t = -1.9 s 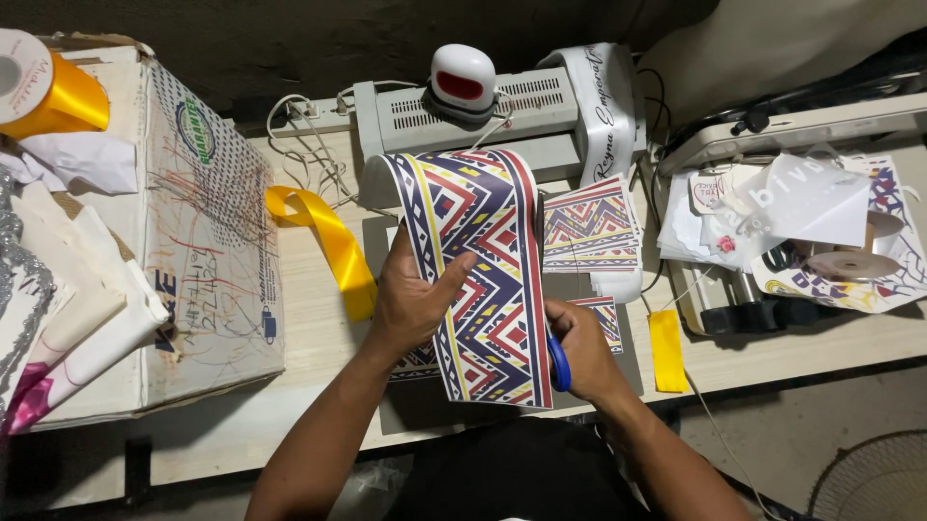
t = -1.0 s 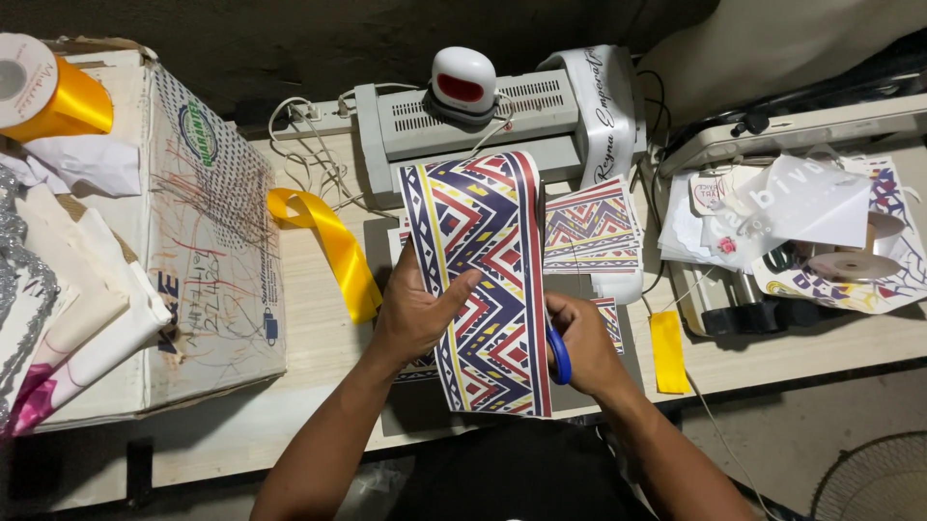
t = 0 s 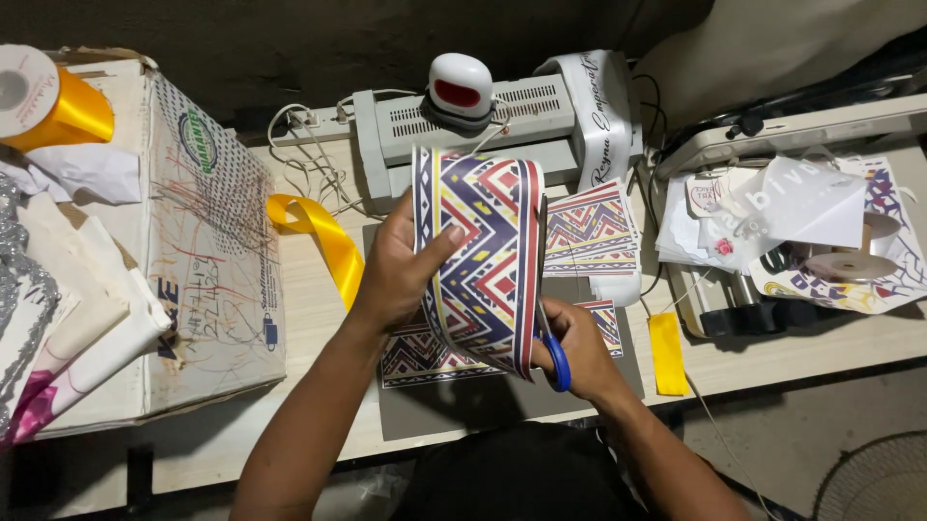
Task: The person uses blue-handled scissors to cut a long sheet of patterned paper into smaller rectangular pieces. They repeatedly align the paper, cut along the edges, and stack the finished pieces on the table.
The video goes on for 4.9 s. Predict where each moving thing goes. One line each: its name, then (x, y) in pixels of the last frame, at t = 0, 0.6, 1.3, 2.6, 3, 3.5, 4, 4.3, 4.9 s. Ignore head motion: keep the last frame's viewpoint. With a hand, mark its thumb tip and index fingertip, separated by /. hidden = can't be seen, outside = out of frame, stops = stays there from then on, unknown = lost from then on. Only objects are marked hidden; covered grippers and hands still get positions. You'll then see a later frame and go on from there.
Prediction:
zigzag-patterned paper strip: (481, 253) (486, 252) (483, 248) (478, 231) (480, 234) (490, 235) (486, 232) (476, 231) (483, 261)
left hand: (461, 231)/(464, 193) (468, 268)/(458, 218) (465, 271)/(457, 222) (464, 257)/(467, 229) (464, 257)/(465, 229) (478, 276)/(475, 238) (474, 275)/(471, 236) (423, 216)/(454, 206) (472, 248)/(474, 240)
right hand: (513, 340)/(506, 317) (514, 344)/(509, 308) (513, 342)/(509, 313) (515, 347)/(511, 307) (514, 345)/(513, 314) (528, 342)/(517, 295) (518, 338)/(518, 296) (514, 342)/(516, 308) (519, 339)/(511, 303)

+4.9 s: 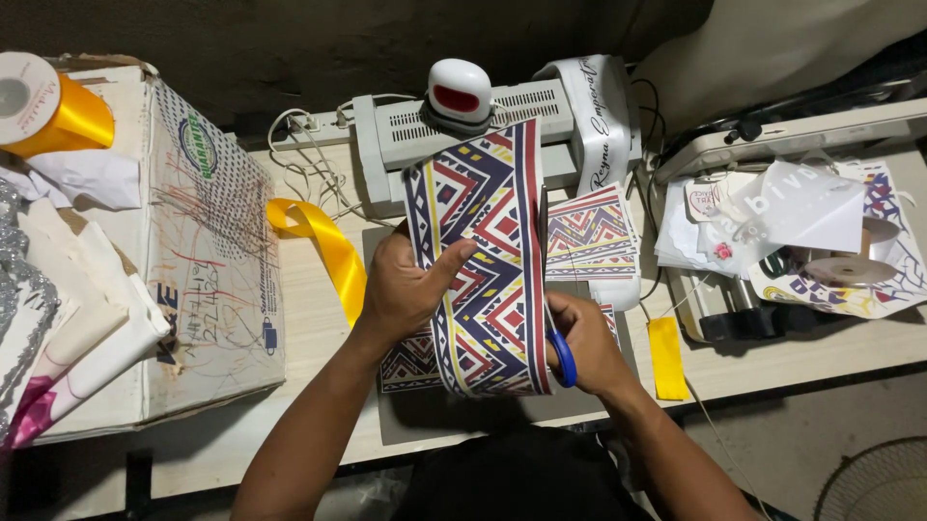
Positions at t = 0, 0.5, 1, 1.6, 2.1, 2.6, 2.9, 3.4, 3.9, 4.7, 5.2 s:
blue-handled scissors: (547, 301) (546, 303) (553, 300) (559, 300) (561, 298) (559, 278) (568, 294) (614, 276) (651, 279) (617, 295) (615, 287)
zigzag-patterned paper strip: (482, 263) (480, 263) (489, 274) (494, 279) (496, 282) (450, 249) (408, 252) (426, 268) (489, 312) (494, 342) (496, 349)
left hand: (471, 250)/(473, 243) (466, 250)/(469, 244) (475, 267)/(479, 261) (482, 276)/(487, 267) (486, 279)/(489, 263) (407, 222)/(420, 220) (323, 214)/(335, 204) (316, 252)/(318, 241) (366, 324)/(363, 320) (386, 368)/(377, 371) (441, 353)/(443, 334)
right hand: (518, 341)/(511, 305) (516, 342)/(514, 317) (521, 343)/(514, 302) (522, 338)/(518, 301) (523, 330)/(522, 291) (534, 328)/(533, 313) (543, 341)/(544, 330) (581, 306)/(582, 300) (620, 293)/(625, 290) (599, 317)/(604, 313) (589, 296)/(606, 289)

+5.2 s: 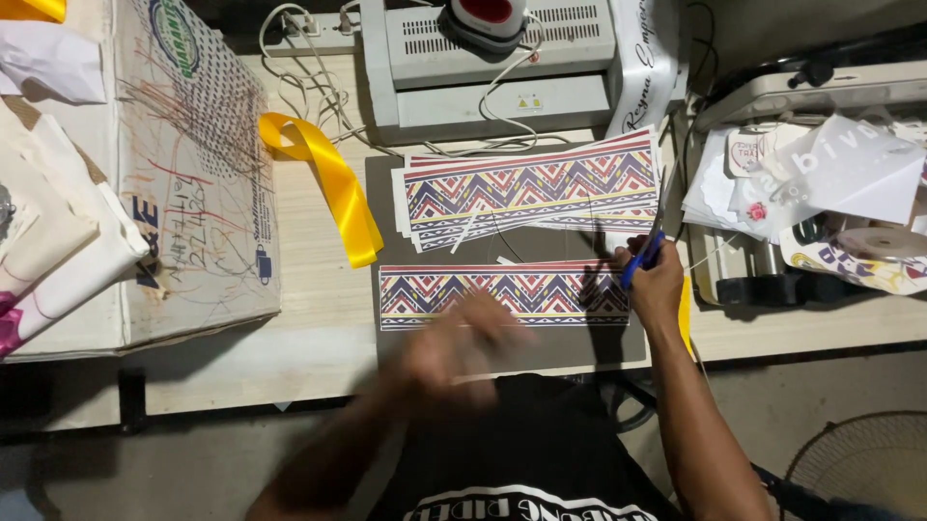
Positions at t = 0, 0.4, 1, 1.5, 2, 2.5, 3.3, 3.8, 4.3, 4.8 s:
blue-handled scissors: (649, 245) (638, 244) (599, 253) (568, 265) (570, 263) (610, 246) (670, 215) (624, 222) (619, 214) (554, 261)
zigzag-patterned paper strip: (532, 184) (532, 184) (532, 184) (532, 184) (552, 188) (533, 179) (487, 217) (477, 227) (487, 226) (467, 175)
left hand: (461, 299)/(464, 279) (524, 310)/(532, 276) (421, 209)/(399, 181) (428, 201)/(406, 172) (437, 184)/(434, 178) (395, 185)/(409, 166) (320, 180)/(302, 159) (544, 273)/(559, 259) (535, 263)/(531, 232) (510, 203)/(503, 182)
right hand: (619, 251)/(638, 245) (605, 262)/(616, 257) (572, 275)/(582, 269) (550, 292)/(559, 283) (545, 286)/(554, 282) (584, 260)/(583, 257) (634, 232)/(626, 229) (592, 245)/(590, 247) (581, 241)/(579, 241) (525, 299)/(532, 290)

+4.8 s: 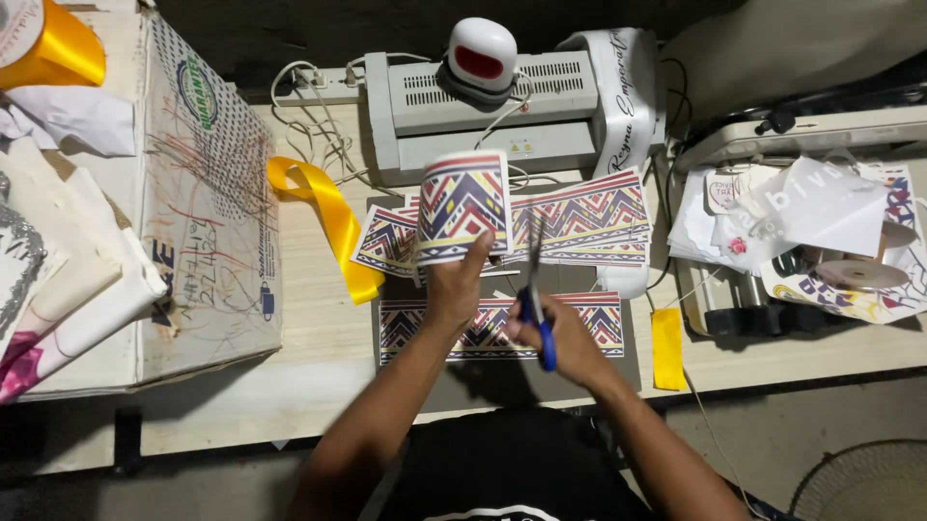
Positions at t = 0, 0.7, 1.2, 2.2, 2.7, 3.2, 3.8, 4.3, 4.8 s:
blue-handled scissors: (533, 289) (521, 302) (521, 299) (530, 291) (531, 289) (538, 280) (540, 280) (598, 238) (577, 242)
zigzag-patterned paper strip: (446, 213) (450, 207) (449, 206) (458, 222) (459, 221) (462, 232) (463, 232) (492, 264) (488, 242)
left hand: (488, 237)/(482, 218) (500, 231)/(500, 220) (500, 231)/(500, 223) (514, 253)/(511, 243) (515, 252)/(514, 240) (520, 264)/(520, 261) (520, 263)/(521, 256) (482, 305)/(505, 280) (517, 273)/(521, 248)
right hand: (507, 326)/(513, 318) (497, 334)/(504, 329) (499, 330)/(505, 334) (505, 316)/(512, 323) (507, 313)/(514, 324) (510, 308)/(517, 317) (514, 304)/(520, 316) (562, 276)/(562, 267) (539, 275)/(540, 268)

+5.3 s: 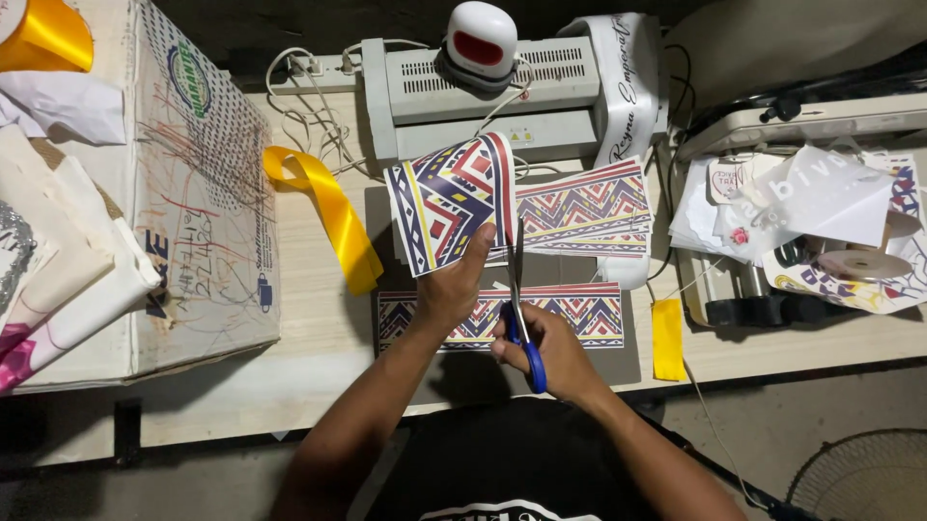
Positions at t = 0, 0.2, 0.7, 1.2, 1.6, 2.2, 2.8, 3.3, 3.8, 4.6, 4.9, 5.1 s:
blue-handled scissors: (517, 307) (520, 305) (521, 305) (521, 304) (524, 303) (527, 293) (527, 293) (538, 287) (541, 292) (545, 296) (546, 316) (545, 311)
zigzag-patterned paper strip: (453, 197) (457, 201) (461, 200) (459, 200) (462, 199) (472, 211) (469, 215) (482, 224) (485, 229) (491, 243) (486, 231) (485, 240)
left hand: (489, 232)/(488, 221) (493, 237)/(493, 223) (494, 239)/(494, 225) (494, 238)/(494, 226) (493, 240)/(493, 229) (503, 255)/(501, 247) (502, 257)/(499, 247) (508, 281)/(510, 271) (510, 291)/(512, 277) (443, 204)/(477, 210) (483, 233)/(469, 203) (481, 252)/(471, 221)
right hand: (493, 347)/(500, 339) (496, 341)/(502, 334) (498, 342)/(504, 338) (500, 335)/(507, 343) (499, 335)/(510, 342) (504, 319)/(512, 329) (500, 324)/(510, 328) (508, 314)/(509, 319) (511, 311)/(513, 320) (520, 319)/(522, 323) (517, 329)/(518, 329) (518, 333)/(515, 327)

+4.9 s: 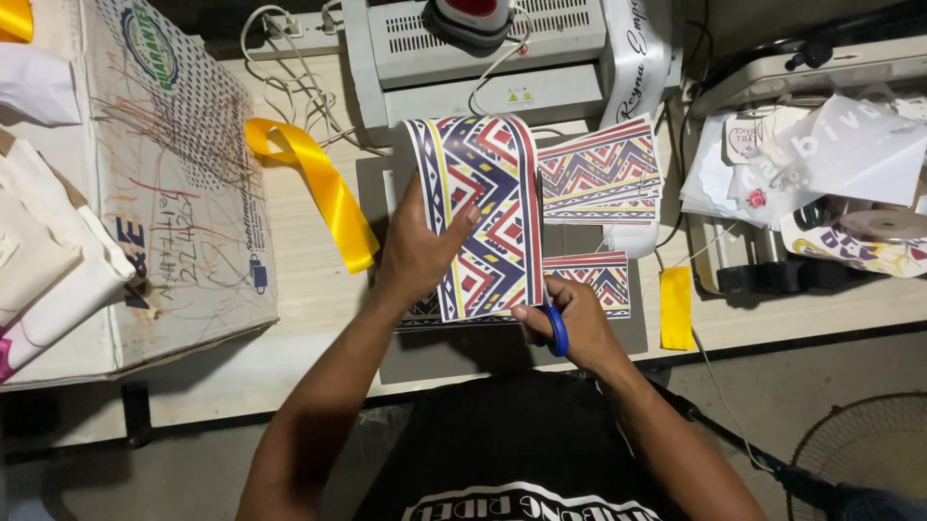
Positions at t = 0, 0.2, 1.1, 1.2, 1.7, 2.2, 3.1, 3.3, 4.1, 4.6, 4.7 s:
zigzag-patterned paper strip: (481, 207) (480, 216) (477, 226) (479, 231) (482, 238) (479, 235) (480, 217) (478, 223) (478, 231) stops
left hand: (476, 209)/(461, 177) (475, 230)/(464, 196) (469, 241)/(456, 202) (473, 250)/(458, 209) (475, 260)/(464, 228) (472, 259)/(459, 224) (471, 216)/(457, 179) (469, 219)/(454, 181) (468, 220)/(451, 177) (478, 241)/(465, 197) (480, 240)/(461, 192)
right hand: (516, 309)/(517, 307) (517, 314)/(514, 306) (509, 315)/(513, 316) (508, 313)/(512, 309) (508, 306)/(508, 297) (505, 303)/(510, 303) (513, 311)/(506, 288) (512, 311)/(506, 292) (508, 309)/(512, 305) (517, 298)/(514, 289) (516, 297)/(514, 289)

